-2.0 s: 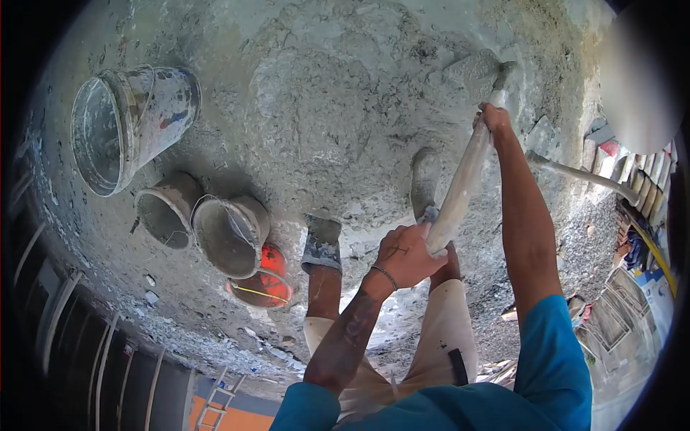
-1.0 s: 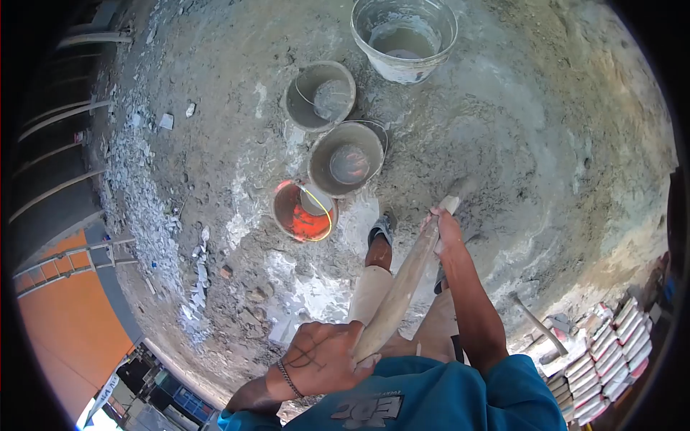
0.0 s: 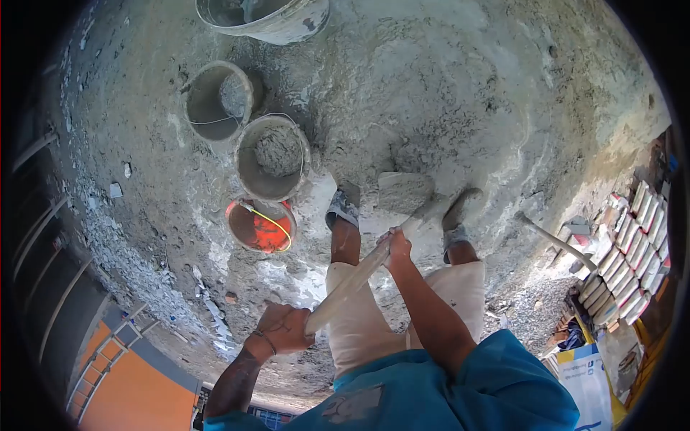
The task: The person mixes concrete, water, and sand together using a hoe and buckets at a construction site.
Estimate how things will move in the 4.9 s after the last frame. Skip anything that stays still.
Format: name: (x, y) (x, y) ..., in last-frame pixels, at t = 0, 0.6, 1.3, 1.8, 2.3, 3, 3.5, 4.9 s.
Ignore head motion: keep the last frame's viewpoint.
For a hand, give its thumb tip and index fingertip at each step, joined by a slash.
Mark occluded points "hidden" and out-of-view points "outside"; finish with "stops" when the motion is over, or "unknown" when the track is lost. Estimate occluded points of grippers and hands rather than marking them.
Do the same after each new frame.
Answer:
wooden-handled hoe: (383, 250) (413, 210) (296, 260) (296, 225) (391, 216) (280, 264) (361, 242) (354, 181)
left hand: (312, 337)/(303, 324) (411, 267)/(396, 249) (265, 377)/(256, 371) (250, 317)/(245, 311) (350, 262)/(340, 249) (221, 358)/(214, 353) (290, 330)/(286, 314) (309, 351)/(285, 311)
right hand: (394, 228)/(391, 231) (410, 188)/(409, 189) (302, 228)/(306, 226) (297, 203)/(301, 200) (396, 200)/(396, 201) (285, 239)/(288, 238) (381, 209)/(379, 211) (378, 122)/(380, 125)

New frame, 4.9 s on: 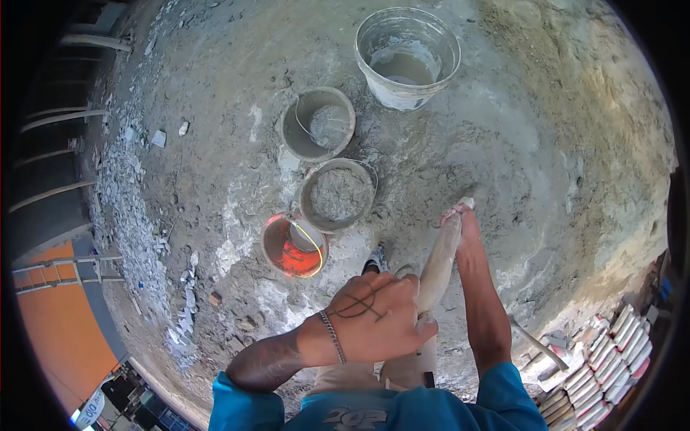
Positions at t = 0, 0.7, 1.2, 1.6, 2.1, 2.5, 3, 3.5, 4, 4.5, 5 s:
wooden-handled hoe: (450, 235) (368, 192) (490, 166) (435, 250) (470, 177) (448, 176) (522, 155) (477, 233) (495, 172) (454, 206) (534, 201)
left hand: (424, 329)/(402, 301) (290, 305)/(287, 293) (479, 238)/(472, 234) (376, 328)/(373, 315) (448, 292)/(440, 285) (434, 285)/(426, 281) (522, 216)/(515, 212) (452, 309)/(443, 300) (472, 242)/(467, 233) (414, 306)/(409, 297) (505, 251)/(498, 242)
right hand: (457, 204)/(456, 206) (350, 190)/(352, 194) (485, 140)/(496, 144) (438, 237)/(449, 232) (461, 172)/(466, 173) (437, 173)/(453, 173) (519, 131)/(527, 137) (476, 213)/(482, 219) (497, 146)/(509, 152) (442, 202)/(455, 206) (536, 185)/(541, 191)

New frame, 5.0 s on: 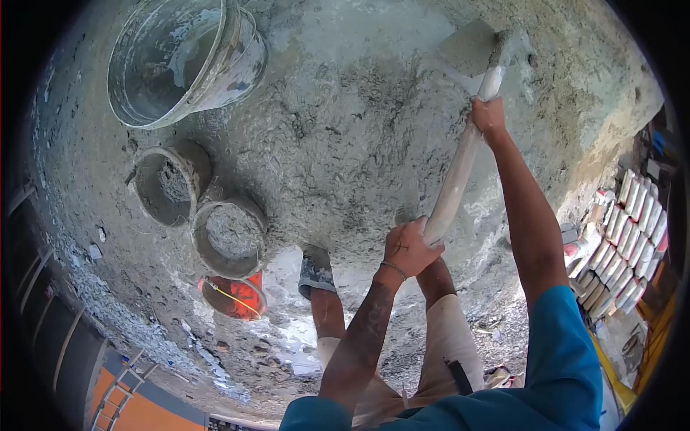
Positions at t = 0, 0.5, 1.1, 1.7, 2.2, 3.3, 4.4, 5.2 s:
wooden-handled hoe: (473, 131) (386, 247) (333, 237) (295, 225) (365, 255) (209, 235) (330, 314) (353, 303)
left hand: (443, 243)/(430, 228) (325, 357)/(317, 346) (395, 363)/(384, 357) (399, 316)/(394, 313) (432, 360)/(430, 344) (314, 315)/(301, 304) (408, 305)/(400, 302) (389, 392)/(394, 382)
right hand: (471, 97)/(482, 101) (393, 221)/(402, 210) (319, 211)/(325, 196) (278, 202)/(273, 168) (355, 225)/(363, 201) (191, 225)/(190, 196) (332, 312)/(327, 301) (356, 264)/(359, 248)

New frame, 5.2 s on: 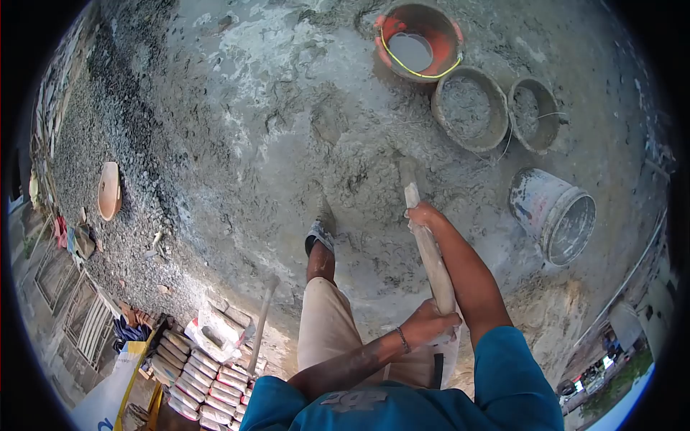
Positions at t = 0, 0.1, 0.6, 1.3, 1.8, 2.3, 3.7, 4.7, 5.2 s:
wooden-handled hoe: (422, 232) (446, 239) (583, 231) (524, 229) (334, 183) (408, 242) (442, 106) (442, 218) (523, 143)
left hand: (459, 322)/(457, 321) (490, 331)/(488, 331) (564, 342)/(558, 336) (449, 340)/(449, 318) (380, 270)/(374, 270) (428, 326)/(427, 327) (448, 249)/(443, 233) (492, 296)/(488, 292) (553, 398)/(550, 347)
right hand: (406, 214)/(409, 216) (426, 218)/(429, 218) (566, 197)/(564, 204) (521, 223)/(526, 214) (324, 178)/(335, 177) (397, 227)/(409, 222) (428, 103)/(445, 90) (424, 202)/(429, 206) (491, 91)/(494, 103)

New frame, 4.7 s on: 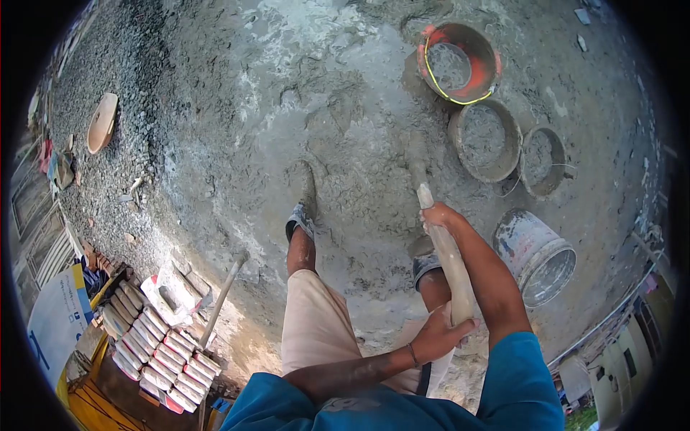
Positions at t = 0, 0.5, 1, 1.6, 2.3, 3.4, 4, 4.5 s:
wooden-handled hoe: (439, 235) (552, 188) (442, 145) (309, 201) (425, 251) (400, 157) (460, 251) (434, 132)
left hand: (477, 319)/(472, 316) (541, 417)/(538, 373) (396, 238)/(392, 223) (384, 293)/(382, 294) (472, 364)/(473, 350) (438, 283)/(435, 271) (480, 404)/(476, 375) (313, 221)/(317, 199)
right hand: (420, 214)/(423, 219) (527, 132)/(525, 143) (437, 125)/(446, 126) (312, 210)/(320, 196) (414, 228)/(419, 232) (392, 155)/(408, 147) (449, 217)/(448, 223) (423, 125)/(430, 130)

